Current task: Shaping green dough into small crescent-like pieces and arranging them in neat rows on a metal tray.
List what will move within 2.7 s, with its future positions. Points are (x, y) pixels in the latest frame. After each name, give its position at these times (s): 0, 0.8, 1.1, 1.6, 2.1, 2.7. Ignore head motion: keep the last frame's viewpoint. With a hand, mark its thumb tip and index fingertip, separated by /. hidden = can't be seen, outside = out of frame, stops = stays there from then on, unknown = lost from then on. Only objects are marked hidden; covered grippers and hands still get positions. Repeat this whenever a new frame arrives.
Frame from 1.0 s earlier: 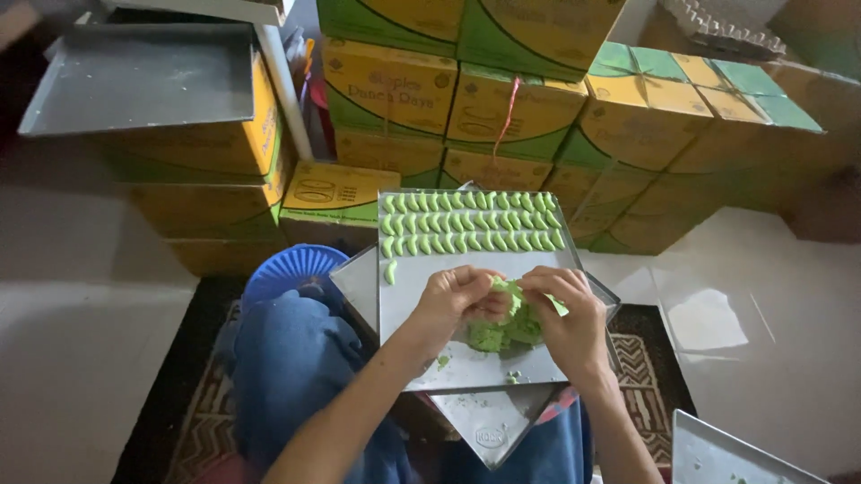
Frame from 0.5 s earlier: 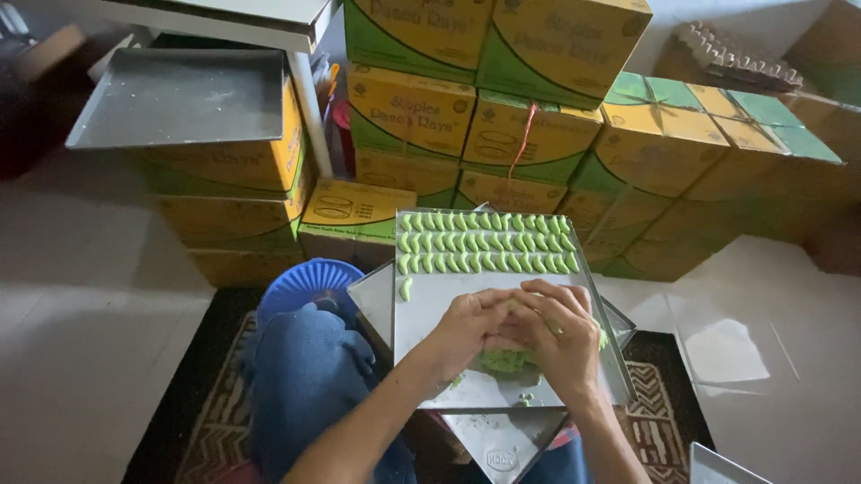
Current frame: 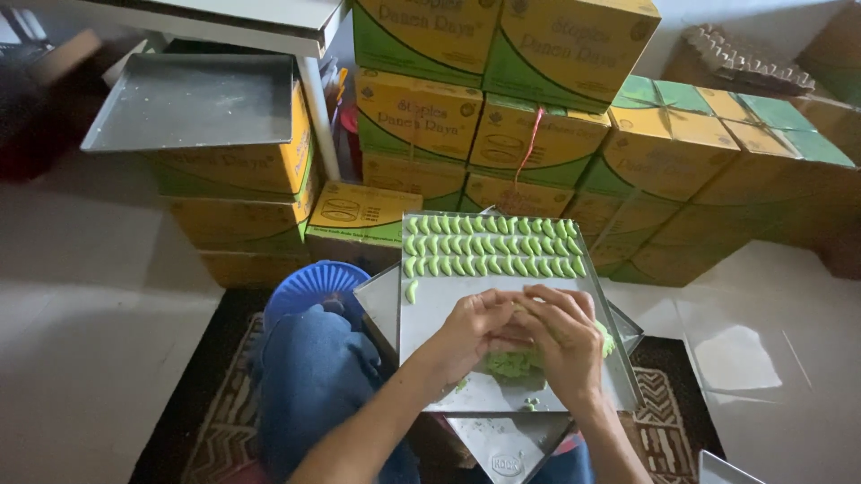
left hand: (515, 302)/(532, 301) (506, 290)/(534, 318) (460, 263)/(513, 265) (447, 261)/(506, 259) (439, 256)/(502, 253) (442, 264)/(501, 259)
right hand: (525, 312)/(519, 297) (527, 308)/(520, 298) (479, 340)/(474, 313) (474, 353)/(465, 310) (480, 348)/(461, 306) (465, 366)/(459, 303)

